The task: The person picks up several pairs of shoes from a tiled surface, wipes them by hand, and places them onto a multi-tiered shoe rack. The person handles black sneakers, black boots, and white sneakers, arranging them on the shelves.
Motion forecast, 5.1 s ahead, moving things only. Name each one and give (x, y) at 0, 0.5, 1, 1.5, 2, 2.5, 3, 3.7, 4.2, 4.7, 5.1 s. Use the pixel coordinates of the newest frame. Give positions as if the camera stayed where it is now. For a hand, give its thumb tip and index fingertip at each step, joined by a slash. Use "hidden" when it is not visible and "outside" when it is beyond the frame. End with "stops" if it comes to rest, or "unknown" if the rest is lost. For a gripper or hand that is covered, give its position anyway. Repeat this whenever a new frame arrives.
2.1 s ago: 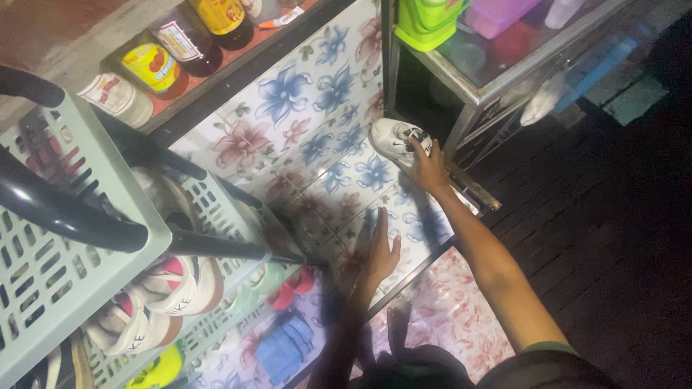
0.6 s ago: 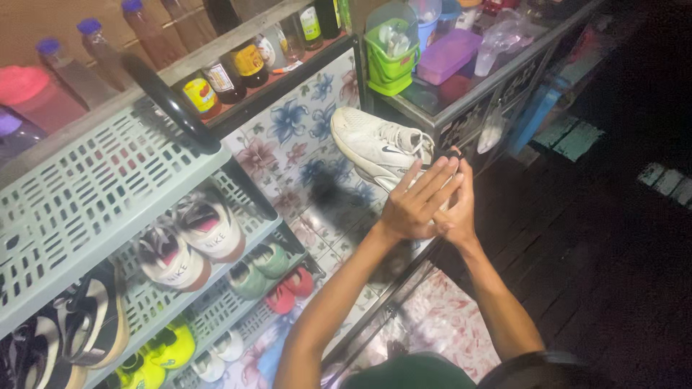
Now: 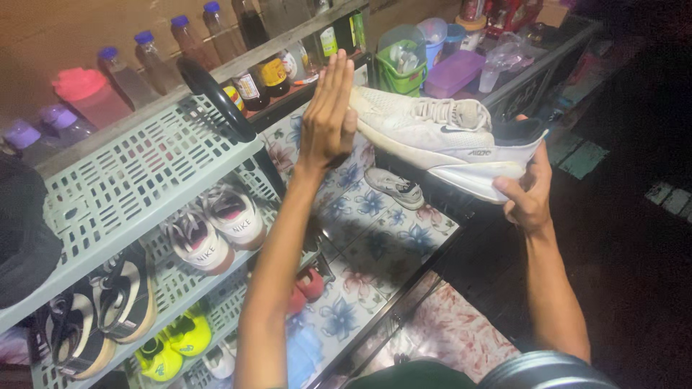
white Nike Air sneaker: (449, 140) (439, 149) (421, 147) (411, 170) (384, 180) (386, 179) (390, 191) (399, 206) (365, 176) (321, 159) (185, 144)
left hand: (349, 106)/(347, 61) (374, 130)/(382, 92) (440, 197)/(442, 146) (401, 214)/(388, 178) (359, 244)/(345, 211) (404, 271)/(378, 228) (385, 250)/(363, 219) (404, 271)/(368, 238) (387, 249)/(334, 210) (377, 256)/(287, 202) (257, 214)/(114, 168)
right hand: (498, 183)/(518, 120) (471, 193)/(499, 131) (427, 193)/(478, 154) (432, 198)/(427, 150) (447, 94)/(449, 56) (423, 181)/(420, 141) (418, 262)/(418, 205) (404, 112)/(372, 73) (398, 247)/(352, 222) (373, 257)/(379, 189) (268, 206)/(234, 122)

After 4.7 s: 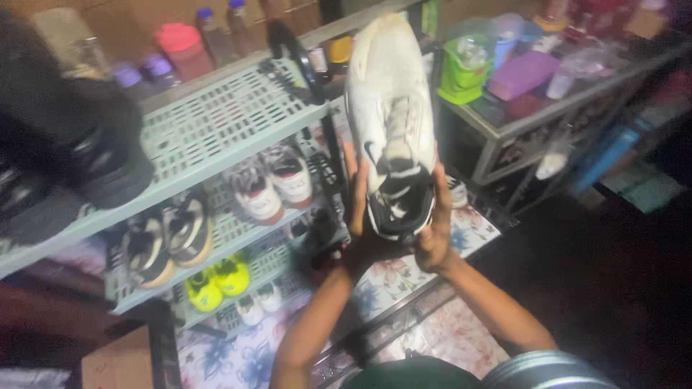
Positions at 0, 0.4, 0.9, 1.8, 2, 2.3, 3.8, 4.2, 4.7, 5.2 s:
white Nike Air sneaker: (391, 130) (291, 87) (201, 77) (203, 99) (202, 102) (203, 102) (221, 101) stops
left hand: (428, 226)/(358, 159) (339, 158)/(239, 95) (176, 78)/(135, 46) (189, 99)/(178, 87) (187, 103)/(175, 90) (188, 102)/(176, 89) (362, 238)/(353, 220) (399, 265)/(393, 251) (440, 229)/(434, 213) (444, 211)/(440, 193)
right hand: (424, 227)/(441, 167) (352, 152)/(334, 76) (205, 84)/(187, 19) (209, 110)/(195, 75) (209, 111)/(197, 77) (210, 111)/(198, 78) (366, 243)/(359, 222) (402, 266)/(393, 247) (439, 216)/(445, 198) (456, 204)/(452, 181)

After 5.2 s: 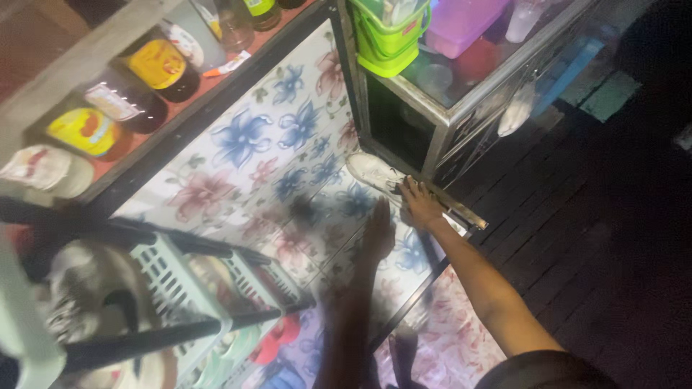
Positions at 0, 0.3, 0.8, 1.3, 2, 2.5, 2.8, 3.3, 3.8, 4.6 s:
white Nike Air sneaker: (381, 177) (383, 185) (388, 212) (388, 200) (535, 322) (539, 382) outside (461, 374) outside outside
left hand: (396, 223)/(385, 199) (394, 226)/(394, 197) (396, 251)/(395, 225) (446, 266)/(446, 217) (391, 285)/(387, 189) (326, 278)/(309, 162) (367, 286)/(366, 208) outside outside outside
right hand: (408, 208)/(397, 179) (403, 220)/(402, 204) (392, 245)/(411, 216) (431, 216)/(432, 195) (657, 328)/(615, 265) outside/(654, 313) outside/(646, 323) outside/(582, 324) outside (506, 228)/(441, 129)

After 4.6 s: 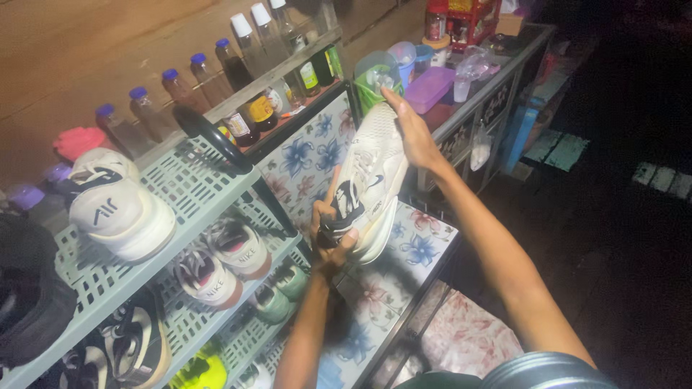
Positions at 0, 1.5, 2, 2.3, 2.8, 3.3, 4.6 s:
white Nike Air sneaker: (368, 184) (371, 173) (378, 175) (372, 175) (363, 180) (383, 193) (114, 144)
left hand: (354, 229)/(336, 220) (398, 245)/(368, 227) (403, 238)/(381, 230) (399, 238)/(377, 230) (394, 239)/(367, 235) (386, 255)/(358, 248) (170, 143)/(133, 141)
right hand: (404, 103)/(386, 89) (369, 224)/(359, 144) (384, 187)/(359, 150) (379, 189)/(356, 151) (373, 194)/(357, 153) (387, 103)/(371, 86) (198, 197)/(149, 130)

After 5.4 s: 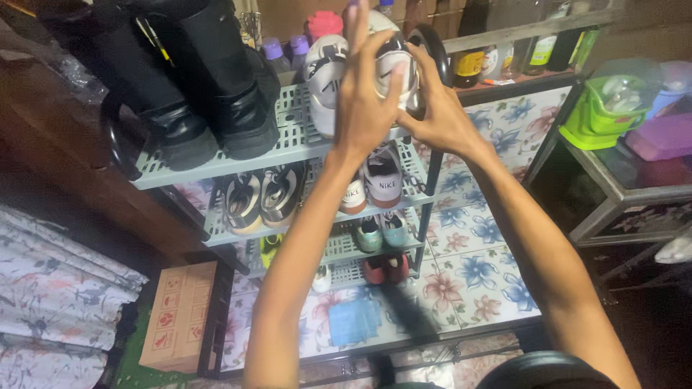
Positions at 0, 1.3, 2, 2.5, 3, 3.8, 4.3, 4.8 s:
white Nike Air sneaker: (327, 84) (338, 82) (333, 84) (331, 82) (329, 85) (291, 93) stops
white Nike Air sneaker: (393, 67) (384, 69) (382, 75) (382, 73) (382, 74) (355, 83) stops
left hand: (398, 69)/(382, 37) (360, 105)/(313, 71) (355, 104)/(306, 71) (353, 107)/(304, 73) (354, 116)/(301, 76) (290, 146)/(256, 106) (287, 148)/(253, 110) (287, 149)/(255, 112)
right hand: (395, 115)/(413, 44) (385, 105)/(416, 41) (383, 108)/(410, 45) (381, 110)/(412, 45) (383, 110)/(419, 48) (312, 141)/(312, 94) stops

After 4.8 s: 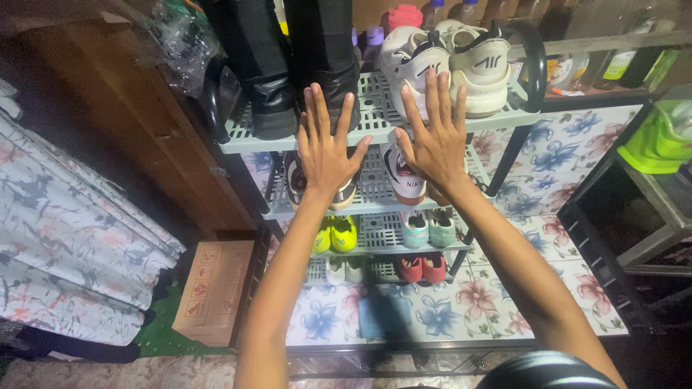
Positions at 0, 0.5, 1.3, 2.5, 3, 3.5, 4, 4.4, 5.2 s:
left hand: (369, 135)/(348, 94) (370, 137)/(350, 96) (370, 138)/(348, 98) (368, 160)/(338, 122) (361, 185)/(328, 156) (356, 216)/(336, 194) (355, 226)/(337, 204) (358, 251)/(345, 229) (360, 261)/(348, 241)
right hand: (396, 129)/(406, 87) (397, 130)/(408, 88) (396, 132)/(406, 89) (398, 156)/(412, 118) (400, 179)/(414, 146) (404, 209)/(412, 182) (406, 217)/(416, 191) (413, 243)/(424, 220) (413, 251)/(423, 230)

